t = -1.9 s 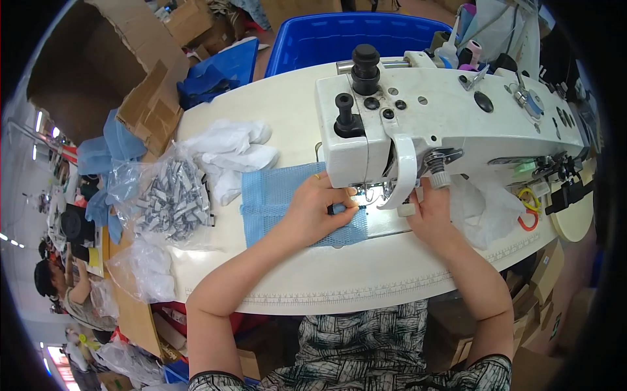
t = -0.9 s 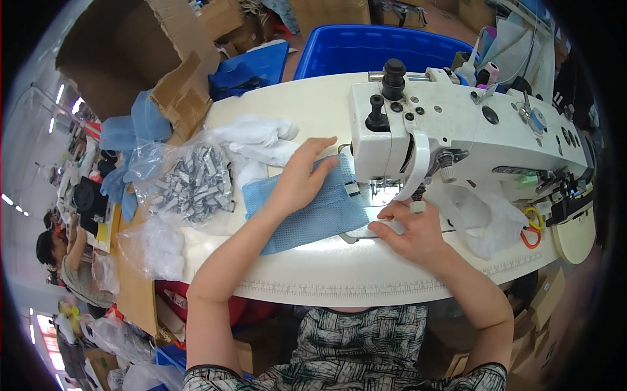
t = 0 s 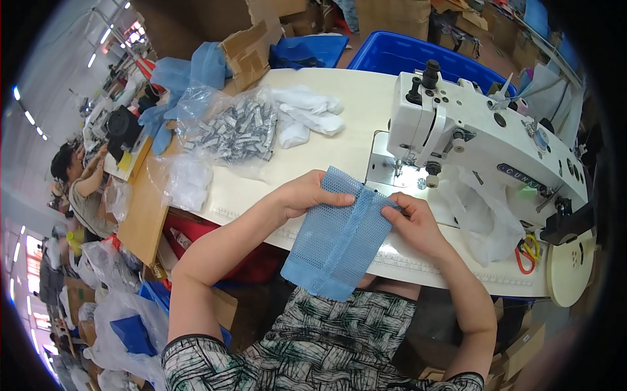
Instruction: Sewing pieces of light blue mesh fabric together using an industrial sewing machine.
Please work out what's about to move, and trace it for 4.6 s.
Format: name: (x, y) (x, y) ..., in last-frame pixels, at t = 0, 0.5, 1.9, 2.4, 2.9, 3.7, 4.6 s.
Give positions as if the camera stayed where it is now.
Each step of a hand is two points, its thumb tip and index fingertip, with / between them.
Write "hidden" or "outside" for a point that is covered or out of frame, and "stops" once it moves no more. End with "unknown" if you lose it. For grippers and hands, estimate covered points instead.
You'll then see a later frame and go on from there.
light blue mesh pouch with dark label: (340, 235) (327, 171) hidden hidden hidden hidden hidden
light blue mesh panel with center stripe: (162, 140) (162, 140) (164, 138) (162, 147) (120, 131) (360, 210) (343, 202)
left hand: (354, 196)/(355, 191) (326, 128)/(325, 124) (165, 151)/(163, 150) (172, 158)/(170, 157) (101, 158)/(99, 154) (344, 166)/(351, 181) (320, 190)/(314, 162)
right hand: (382, 213)/(377, 211) (397, 193)/(397, 177) (416, 200)/(413, 190) (417, 194)/(415, 198) (400, 194)/(406, 179) (386, 210)/(384, 204) (377, 205)/(382, 201)

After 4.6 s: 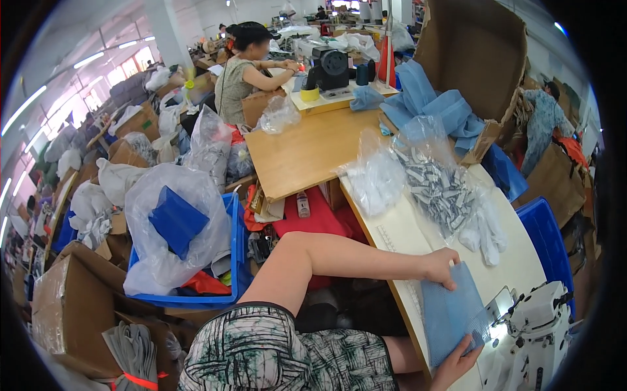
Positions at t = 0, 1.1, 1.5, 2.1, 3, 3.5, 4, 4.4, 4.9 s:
light blue mesh panel with center stripe: (455, 313) (454, 288) (454, 298) (454, 301) (455, 301) (456, 322) (452, 320) (452, 322) (461, 314)
left hand: (448, 290)/(458, 266) (468, 333)/(466, 316) (470, 319)/(464, 316) (446, 337)/(457, 335) (443, 274)/(446, 256) (458, 292)/(457, 283) (482, 267)/(481, 275) (482, 259)/(483, 272) (485, 259)/(487, 268)
right hand: (472, 335)/(470, 333) (445, 342)/(460, 330) (450, 353)/(460, 346) (451, 352)/(459, 358) (453, 353)/(461, 341) (478, 324)/(498, 312) (508, 316)/(498, 309) (514, 315)/(503, 309) (508, 313)/(502, 307)

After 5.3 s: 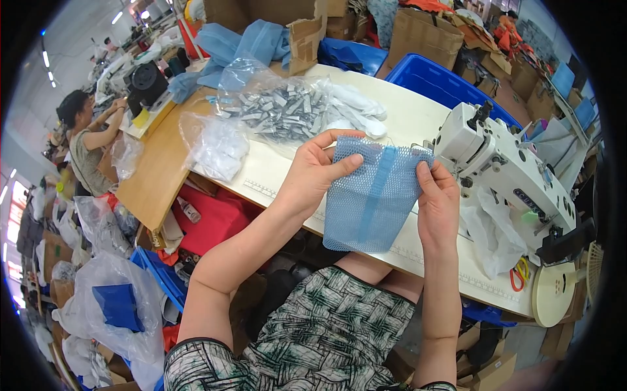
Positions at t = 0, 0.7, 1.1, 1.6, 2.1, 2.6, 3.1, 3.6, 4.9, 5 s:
light blue mesh panel with center stripe: (374, 195) (372, 184) (374, 188) (377, 189) (377, 188) (375, 191) (375, 198) (374, 202) (357, 212) (357, 213)
left hand: (364, 156)/(365, 135) (357, 139)/(360, 131) (357, 139)/(360, 133) (360, 135)/(362, 130) (343, 129)/(350, 131) (336, 129)/(350, 135) (334, 126)/(356, 135) (331, 128)/(352, 135) (366, 212)/(381, 199) (360, 226)/(377, 215)
right hand: (422, 163)/(413, 157) (427, 144)/(409, 127) (430, 146)/(416, 128) (431, 149)/(424, 136) (432, 154)/(423, 147) (433, 157)/(423, 150) (434, 158)/(429, 154) (435, 162)/(430, 158) (397, 177)/(400, 177) (397, 177)/(400, 177)

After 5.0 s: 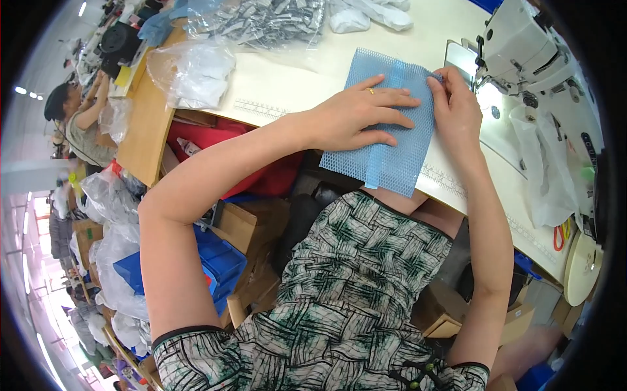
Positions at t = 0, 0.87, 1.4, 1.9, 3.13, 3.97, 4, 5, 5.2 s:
light blue mesh panel with center stripe: (384, 123) (378, 97) (377, 94) (379, 89) (378, 94) (400, 98) (403, 99) (414, 81) (411, 81)
left hand: (390, 140)/(411, 126) (409, 137)/(403, 90) (410, 148)/(414, 126) (403, 124)/(419, 105) (402, 125)/(414, 110) (432, 133)/(423, 126) (434, 132)/(432, 124) (449, 116)/(456, 105) (450, 116)/(458, 107)
right hand: (433, 78)/(437, 79) (441, 145)/(432, 127) (438, 132)/(435, 123) (438, 122)/(437, 106) (445, 132)/(438, 115) (453, 143)/(462, 131) (451, 145)/(459, 135) (452, 150)/(465, 128) (454, 153)/(466, 133)

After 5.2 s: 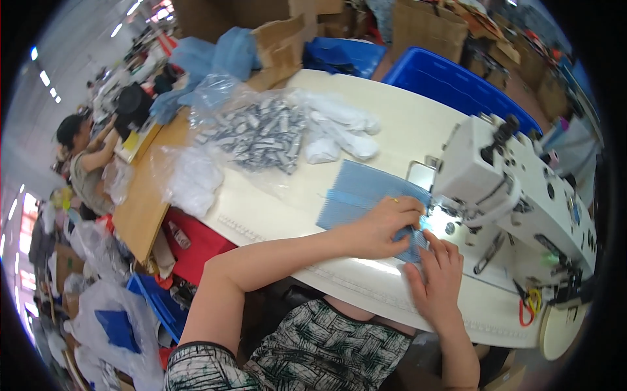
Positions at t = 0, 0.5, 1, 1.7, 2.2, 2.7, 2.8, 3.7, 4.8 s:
light blue mesh panel with center stripe: (372, 208) (377, 212) (376, 210) (380, 210) (382, 210) (380, 210) (379, 211) (387, 198) (380, 207)
light blue fabric strip: hidden hidden hidden hidden (214, 119) (199, 118) (189, 120) (437, 237) (422, 231)
left hand: (405, 239)/(414, 229) (351, 154)/(348, 146) (311, 161)/(307, 154) (258, 101)/(252, 92) (248, 106)/(242, 112) (213, 122)/(207, 124) (204, 118)/(202, 123) (442, 245)/(439, 236) (419, 259)/(426, 201)
right hand: (407, 271)/(420, 251) (410, 269)/(423, 253) (410, 268)/(422, 251) (417, 266)/(429, 255) (419, 266)/(431, 245) (418, 266)/(431, 246) (419, 266)/(432, 247) (457, 227)/(458, 222) (412, 263)/(416, 256)

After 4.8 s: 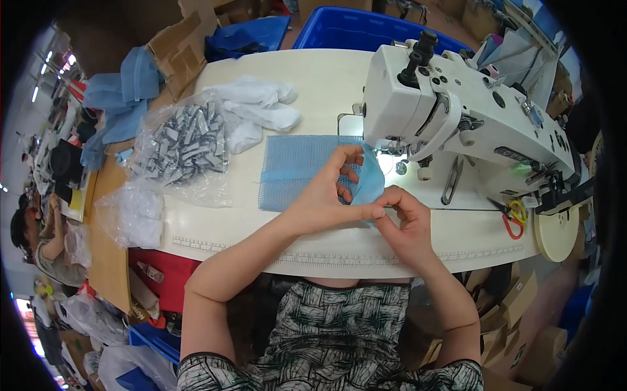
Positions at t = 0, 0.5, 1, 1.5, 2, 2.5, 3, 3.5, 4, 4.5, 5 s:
light blue fabric strip: (370, 181) (344, 178) (345, 191) (344, 197) (357, 211) (350, 211) (346, 196) (345, 211) (350, 200) (347, 194) (349, 194)
left hand: (377, 211)/(364, 149) (338, 163)/(343, 142) (344, 178)/(344, 159) (365, 188)/(366, 164) (331, 244)/(339, 214) (347, 195)/(343, 177) (338, 158)/(335, 161) (356, 196)/(355, 190) (368, 180)/(370, 173) (362, 177)/(363, 165) (364, 173)/(360, 164)
right hand: (373, 216)/(374, 208) (393, 203)/(397, 193) (366, 222)/(374, 184) (354, 233)/(364, 187) (392, 211)/(387, 212) (384, 216)/(382, 216) (385, 216)/(384, 217) (390, 208)/(388, 184) (377, 227)/(361, 217) (376, 203)/(366, 185) (377, 210)/(367, 197)

